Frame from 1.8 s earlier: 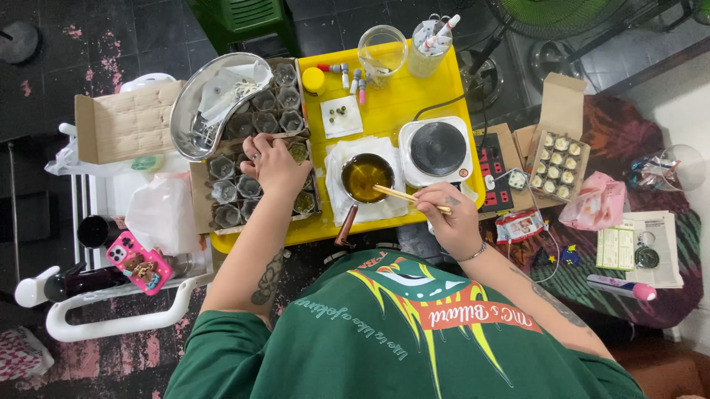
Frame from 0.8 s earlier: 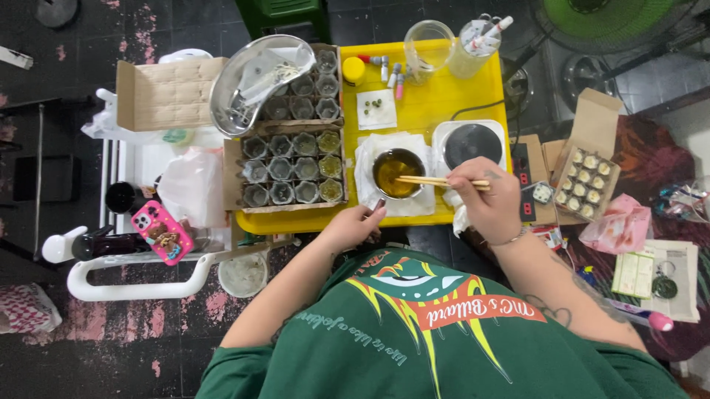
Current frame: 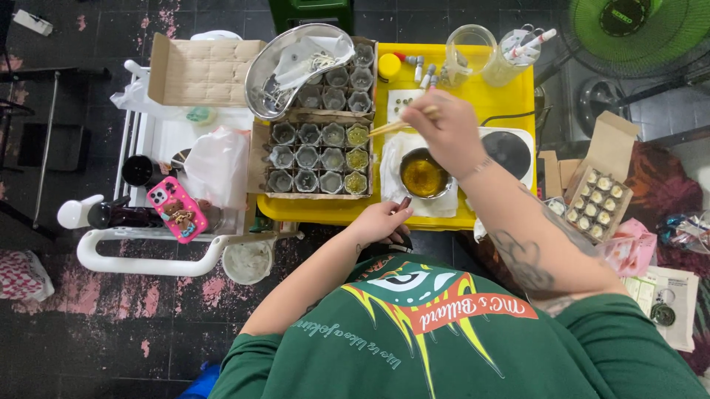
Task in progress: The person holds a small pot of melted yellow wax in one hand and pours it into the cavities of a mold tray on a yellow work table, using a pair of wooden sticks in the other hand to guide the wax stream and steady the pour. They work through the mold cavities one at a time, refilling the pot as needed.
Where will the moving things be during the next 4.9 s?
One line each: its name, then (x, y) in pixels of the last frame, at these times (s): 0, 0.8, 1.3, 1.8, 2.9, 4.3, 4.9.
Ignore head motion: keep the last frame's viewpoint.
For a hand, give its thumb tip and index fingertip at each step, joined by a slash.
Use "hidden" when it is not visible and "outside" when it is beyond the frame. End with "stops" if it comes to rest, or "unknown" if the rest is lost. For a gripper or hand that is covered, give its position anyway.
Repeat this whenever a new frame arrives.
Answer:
small steel pot with brown handle: (424, 174) (411, 172) (411, 172) (411, 172) (411, 172) (421, 157) (454, 183)
pair of wooden chopsticks: (404, 123) (355, 111) (347, 116) (370, 118) (392, 121) (506, 155) (520, 165)
left hand: (411, 211)/(406, 217) (381, 210)/(382, 208) (350, 203)/(356, 199) (328, 196)/(329, 193) (362, 211)/(361, 209) (400, 205)/(388, 215) (423, 223)/(412, 230)
right hand: (403, 113)/(407, 117) (343, 120)/(350, 115) (338, 131)/(343, 123) (360, 114)/(369, 113) (398, 117)/(399, 120) (561, 166)/(541, 166) (578, 172)/(555, 176)

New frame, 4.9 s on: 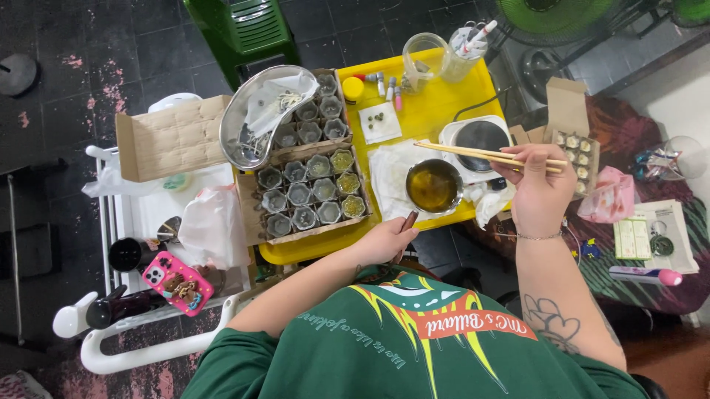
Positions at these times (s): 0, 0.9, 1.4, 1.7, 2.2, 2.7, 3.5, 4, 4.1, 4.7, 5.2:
small steel pot with brown handle: (434, 186) (339, 181) (270, 200) (273, 199) (271, 202) (275, 203) (279, 204) (281, 205) (279, 204) stops
pair of wooden chopsticks: (489, 156) (424, 171) (330, 184) (312, 210) (321, 194) (327, 170) (331, 168) (320, 177) (307, 192) (327, 179) (332, 179)
left hand: (416, 231)/(407, 240) (341, 233)/(334, 245) (291, 249)/(295, 253) (296, 249)/(299, 254) (295, 251)/(296, 259) (296, 251)/(299, 259) (301, 252)/(302, 261) (300, 254)/(300, 264) (298, 255)/(299, 264) (289, 253)/(287, 263) (290, 253)/(287, 264)
right hand: (542, 150)/(522, 157) (467, 160)/(453, 166) (345, 183)/(342, 182) (316, 215)/(319, 212) (322, 192)/(325, 191) (328, 163)/(330, 166) (334, 157)/(333, 161) (327, 173)/(329, 175) (313, 193)/(316, 191) (336, 174)/(340, 176) (339, 173)/(342, 177)

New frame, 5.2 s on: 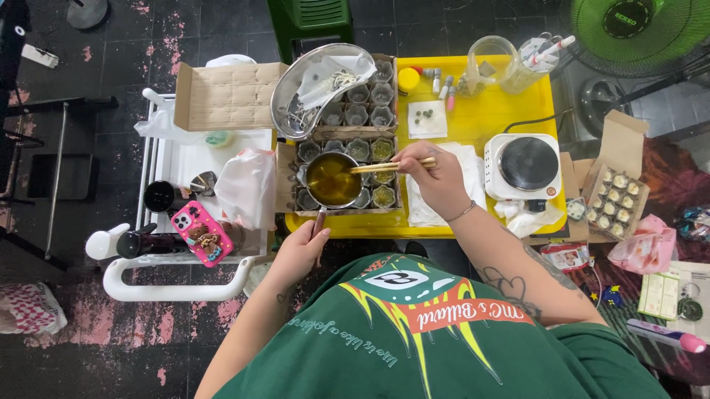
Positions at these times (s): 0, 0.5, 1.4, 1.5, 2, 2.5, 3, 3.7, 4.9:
small steel pot with brown handle: (333, 180) (332, 179) (332, 178) (332, 178) (323, 170) (319, 175) (318, 175) (323, 174) (323, 172)
pair of wooden chopsticks: (393, 166) (392, 166) (394, 166) (393, 166) (420, 173) (376, 178) (369, 190) (386, 185) (377, 197)
left hand: (328, 231)/(323, 241) (326, 231)/(320, 241) (326, 231)/(319, 241) (325, 230)/(320, 240) (317, 221)/(320, 227) stops
right hand: (402, 162)/(402, 166) (403, 162)/(403, 166) (407, 160)/(404, 163) (409, 159)/(405, 163) (451, 161)/(443, 171) (363, 183)/(368, 178) (362, 204)/(362, 196) (374, 189)/(378, 184) (364, 205)/(369, 201)

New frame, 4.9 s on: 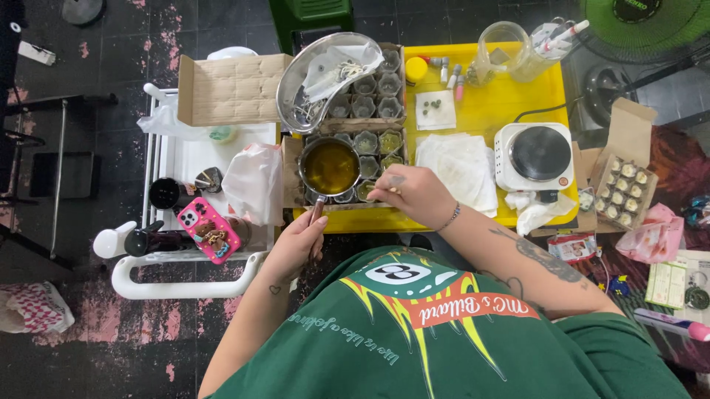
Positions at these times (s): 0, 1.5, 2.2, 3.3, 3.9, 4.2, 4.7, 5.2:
pair of wooden chopsticks: (386, 190) (383, 167) (388, 160) (386, 162) (387, 154) (389, 154) (385, 165) (384, 181)
right hand: (373, 198)/(378, 194) (365, 174)/(374, 169) (370, 160)/(385, 161) (369, 166)/(381, 162) (374, 147)/(387, 148) (377, 142)/(385, 144) (369, 165)/(376, 162) (369, 191)/(374, 185)

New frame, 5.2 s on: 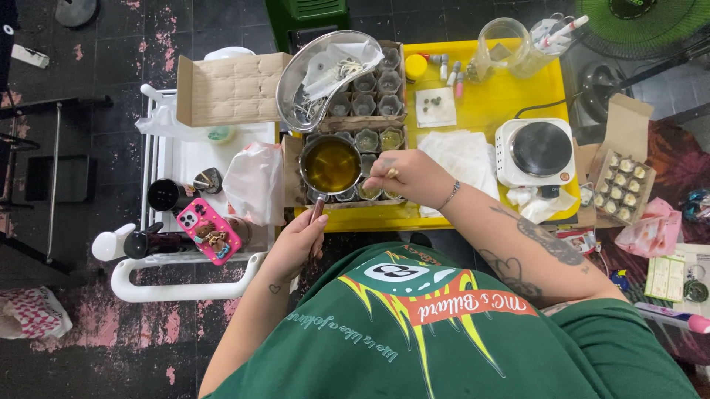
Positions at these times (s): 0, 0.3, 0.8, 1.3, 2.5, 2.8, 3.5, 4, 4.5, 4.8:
pair of wooden chopsticks: (385, 178) (384, 173) (386, 163) (398, 160) (409, 163) (412, 162) (404, 169) (388, 173) (394, 171) (407, 166)
left hand: (325, 217)/(330, 219) (323, 217)/(327, 222) (322, 218)/(325, 225) (326, 219)/(325, 227) (334, 224)/(328, 233) (335, 227)/(327, 237) (331, 220)/(330, 230) (326, 221)/(328, 226) (322, 215)/(325, 220) (329, 203)/(326, 215)
right hand: (370, 188)/(375, 182) (367, 181)/(375, 174) (370, 169)/(381, 163) (389, 152)/(397, 155) (410, 147)/(409, 154) (413, 146)/(410, 152) (397, 163)/(404, 163) (372, 177)/(378, 172) (379, 171)/(385, 167) (410, 152)/(411, 158)

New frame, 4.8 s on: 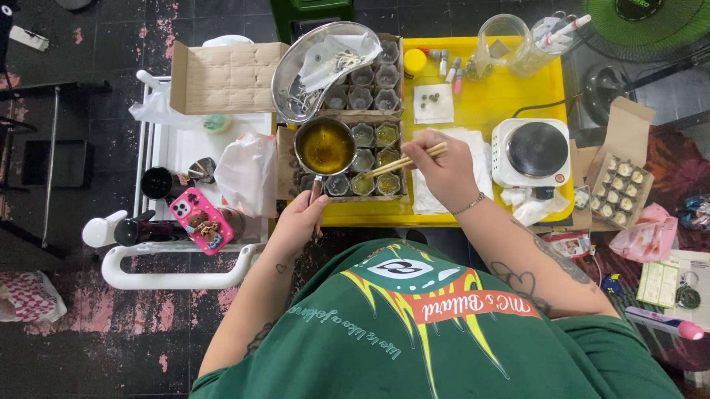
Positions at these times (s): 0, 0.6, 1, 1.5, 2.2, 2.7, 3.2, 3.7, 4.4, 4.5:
pair of wooden chopsticks: (404, 162) (407, 178) (410, 179) (409, 179) (409, 178) (406, 155) (377, 152) (384, 130) stops
right hand: (407, 147)/(407, 154) (411, 165)/(411, 171) (412, 167)/(411, 173) (412, 167)/(412, 173) (412, 166)/(412, 172) (409, 145)/(407, 149) (359, 156)/(366, 152) (370, 117)/(381, 125) (372, 117)/(382, 128) (373, 112)/(383, 124)

